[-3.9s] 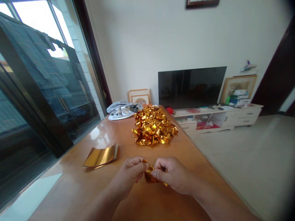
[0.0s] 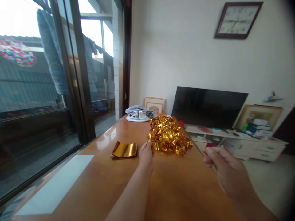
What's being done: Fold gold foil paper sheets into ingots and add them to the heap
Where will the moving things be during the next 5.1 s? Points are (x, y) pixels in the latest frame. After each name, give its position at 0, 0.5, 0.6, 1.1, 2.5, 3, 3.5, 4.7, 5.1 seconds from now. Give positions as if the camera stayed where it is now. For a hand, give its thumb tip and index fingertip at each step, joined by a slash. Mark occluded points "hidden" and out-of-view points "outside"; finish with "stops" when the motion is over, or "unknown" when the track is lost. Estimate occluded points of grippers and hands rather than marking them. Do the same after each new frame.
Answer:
folded gold foil ingot: (153, 151) (168, 148) (171, 149) (174, 150) (175, 154) (177, 158) (177, 156) (174, 157) (174, 158)
left hand: (152, 139)/(151, 147) (163, 142)/(162, 148) (166, 144)/(165, 150) (168, 145)/(168, 151) (171, 147)/(172, 152) (176, 151)/(174, 156) (174, 151)/(172, 151) (173, 152)/(171, 153) (172, 151)/(171, 154)
right hand: (208, 151)/(205, 156) (175, 150)/(172, 148) (177, 151)/(174, 151) (181, 151)/(178, 150) (179, 152)/(179, 158) (179, 153)/(178, 158) (180, 152)/(179, 157) (176, 156)/(175, 160) (175, 156)/(174, 160)

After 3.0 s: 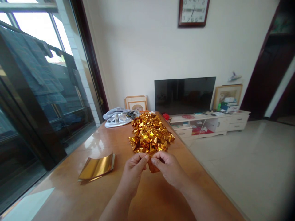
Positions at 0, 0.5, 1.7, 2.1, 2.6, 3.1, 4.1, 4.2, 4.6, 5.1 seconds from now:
left hand: (149, 156)/(149, 162) (148, 156)/(147, 156) (148, 157)/(147, 159) (147, 156)/(146, 160) (144, 154)/(144, 161) (145, 156)/(147, 159) (141, 154)/(141, 159) (141, 154)/(141, 159) (145, 156)/(147, 156) (141, 154)/(144, 155)

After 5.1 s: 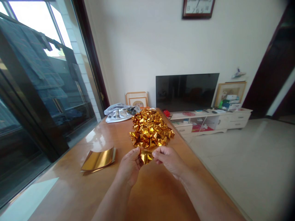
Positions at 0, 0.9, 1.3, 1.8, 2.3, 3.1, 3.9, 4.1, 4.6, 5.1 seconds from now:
folded gold foil ingot: (147, 157) (149, 157) (147, 163) (147, 163) (149, 162) (149, 159) (150, 161) (150, 162) stops
left hand: (141, 148)/(144, 149) (149, 152)/(150, 159) (149, 153)/(148, 161) (148, 153)/(147, 159) (152, 154)/(151, 161) (151, 152)/(150, 156) (152, 153)/(151, 157) (152, 153)/(152, 158) (153, 154)/(154, 161) (153, 154)/(152, 162)
right hand: (154, 153)/(155, 158) (152, 160)/(155, 165) (152, 166)/(157, 169) (151, 159)/(155, 162) (154, 153)/(155, 156) (153, 155)/(151, 156) (153, 152)/(153, 153) (153, 151)/(154, 154) (154, 152)/(155, 155) (154, 152)/(155, 156)

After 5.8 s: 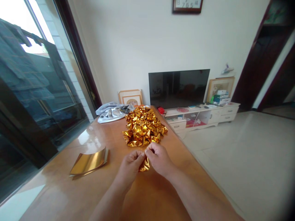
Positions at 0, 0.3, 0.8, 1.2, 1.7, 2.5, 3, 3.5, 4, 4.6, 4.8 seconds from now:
folded gold foil ingot: (145, 164) (141, 161) (140, 159) (142, 157) (143, 156) (143, 158) (141, 160) (143, 161) (143, 162) (143, 154) (146, 151)
left hand: (146, 153)/(145, 160) (143, 152)/(141, 160) (140, 150)/(140, 157) (144, 152)/(143, 156) (145, 154)/(144, 159) unknown
right hand: (147, 150)/(150, 155) (148, 146)/(149, 152) (148, 146)/(149, 150) (146, 151)/(145, 153) (147, 151)/(148, 156) (147, 149)/(149, 154) (146, 149)/(147, 153) (145, 150)/(147, 153) (148, 148)/(148, 153) (150, 143)/(154, 150) (152, 141)/(154, 147)

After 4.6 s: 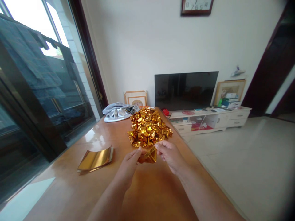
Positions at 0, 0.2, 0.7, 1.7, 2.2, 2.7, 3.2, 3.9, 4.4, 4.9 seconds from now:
folded gold foil ingot: (148, 155) (151, 152) (151, 153) (147, 150) (149, 150) (146, 147) (146, 149) stops
left hand: (145, 150)/(149, 154) (146, 153)/(148, 157) (144, 155)/(147, 152) (143, 152)/(145, 155) (145, 153)/(147, 149) (141, 152)/(141, 144) (143, 153)/(142, 147) (143, 153)/(142, 147) (144, 154)/(144, 148) (145, 155)/(147, 149)
right hand: (156, 144)/(159, 151) (158, 142)/(160, 148) (159, 145)/(160, 147) (152, 152)/(154, 152) (155, 152)/(153, 151) (154, 151)/(151, 149) stops

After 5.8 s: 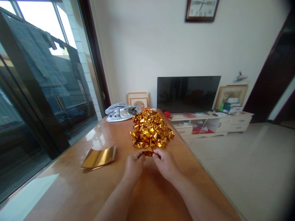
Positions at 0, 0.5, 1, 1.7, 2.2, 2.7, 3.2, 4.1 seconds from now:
left hand: (145, 157)/(149, 153) (144, 156)/(148, 152) (144, 157)/(149, 154) (146, 155)/(147, 158) (148, 153)/(148, 159) (147, 150)/(146, 153) (147, 151)/(147, 156) (149, 156)/(148, 160)
right hand: (155, 155)/(151, 156) (155, 155)/(154, 159) (156, 153)/(155, 157) (157, 151)/(158, 158) (156, 151)/(158, 159) (159, 148)/(161, 154) (155, 150)/(157, 156) (152, 154)/(153, 160)

